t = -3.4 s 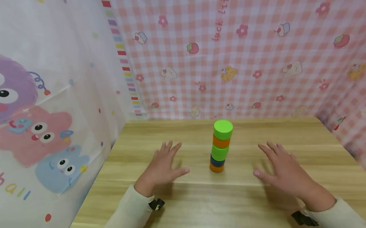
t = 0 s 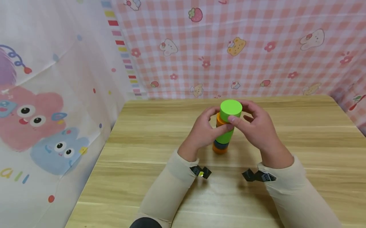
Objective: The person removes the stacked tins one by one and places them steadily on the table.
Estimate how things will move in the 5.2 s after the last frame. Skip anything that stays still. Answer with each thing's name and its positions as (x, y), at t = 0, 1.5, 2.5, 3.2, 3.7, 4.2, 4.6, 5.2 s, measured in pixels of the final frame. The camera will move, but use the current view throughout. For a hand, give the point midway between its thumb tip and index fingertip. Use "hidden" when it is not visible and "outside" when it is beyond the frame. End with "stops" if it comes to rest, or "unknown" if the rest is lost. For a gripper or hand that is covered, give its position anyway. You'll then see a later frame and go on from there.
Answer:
round green tin: (231, 110) (243, 103) (243, 103) (241, 104) (241, 105) (240, 106) (239, 107) (238, 108)
right hand: (227, 109) (239, 102) (239, 102) (238, 103) (237, 103) (237, 104) (236, 105) (235, 107)

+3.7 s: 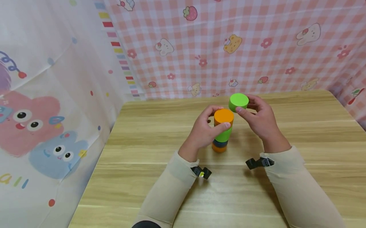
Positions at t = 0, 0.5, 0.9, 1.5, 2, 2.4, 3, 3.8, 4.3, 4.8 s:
round green tin: (238, 103) (237, 104) (237, 105) (235, 106) (235, 107) (234, 109) (233, 112) (233, 116) (234, 119) (234, 123)
right hand: (235, 101) (234, 102) (234, 103) (233, 105) (232, 106) (231, 108) (229, 112) (228, 115) (228, 118) (227, 122)

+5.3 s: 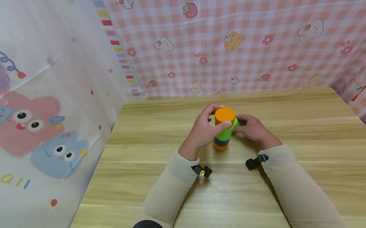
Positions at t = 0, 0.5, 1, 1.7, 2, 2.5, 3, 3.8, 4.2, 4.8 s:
right hand: (228, 122) (228, 122) (230, 114) (233, 102) (234, 102) (233, 102) (230, 104) (222, 113) stops

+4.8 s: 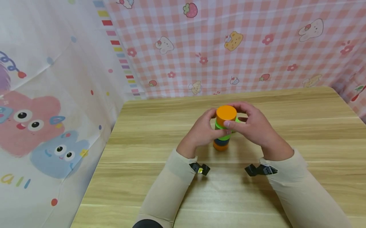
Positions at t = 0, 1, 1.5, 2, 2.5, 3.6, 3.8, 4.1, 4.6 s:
round orange tin: (226, 116) (234, 112) (236, 111) (238, 111) (242, 108) (248, 107) stops
right hand: (222, 113) (229, 109) (231, 109) (233, 109) (238, 106) (244, 105) stops

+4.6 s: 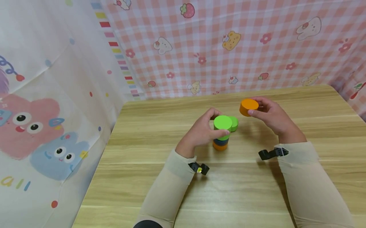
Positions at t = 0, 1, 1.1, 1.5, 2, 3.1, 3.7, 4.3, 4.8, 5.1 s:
round orange tin: (249, 108) (250, 109) (250, 109) (251, 110) (250, 112) (250, 116) (249, 118) stops
right hand: (244, 106) (245, 107) (245, 107) (245, 109) (245, 110) (245, 113) (244, 116) stops

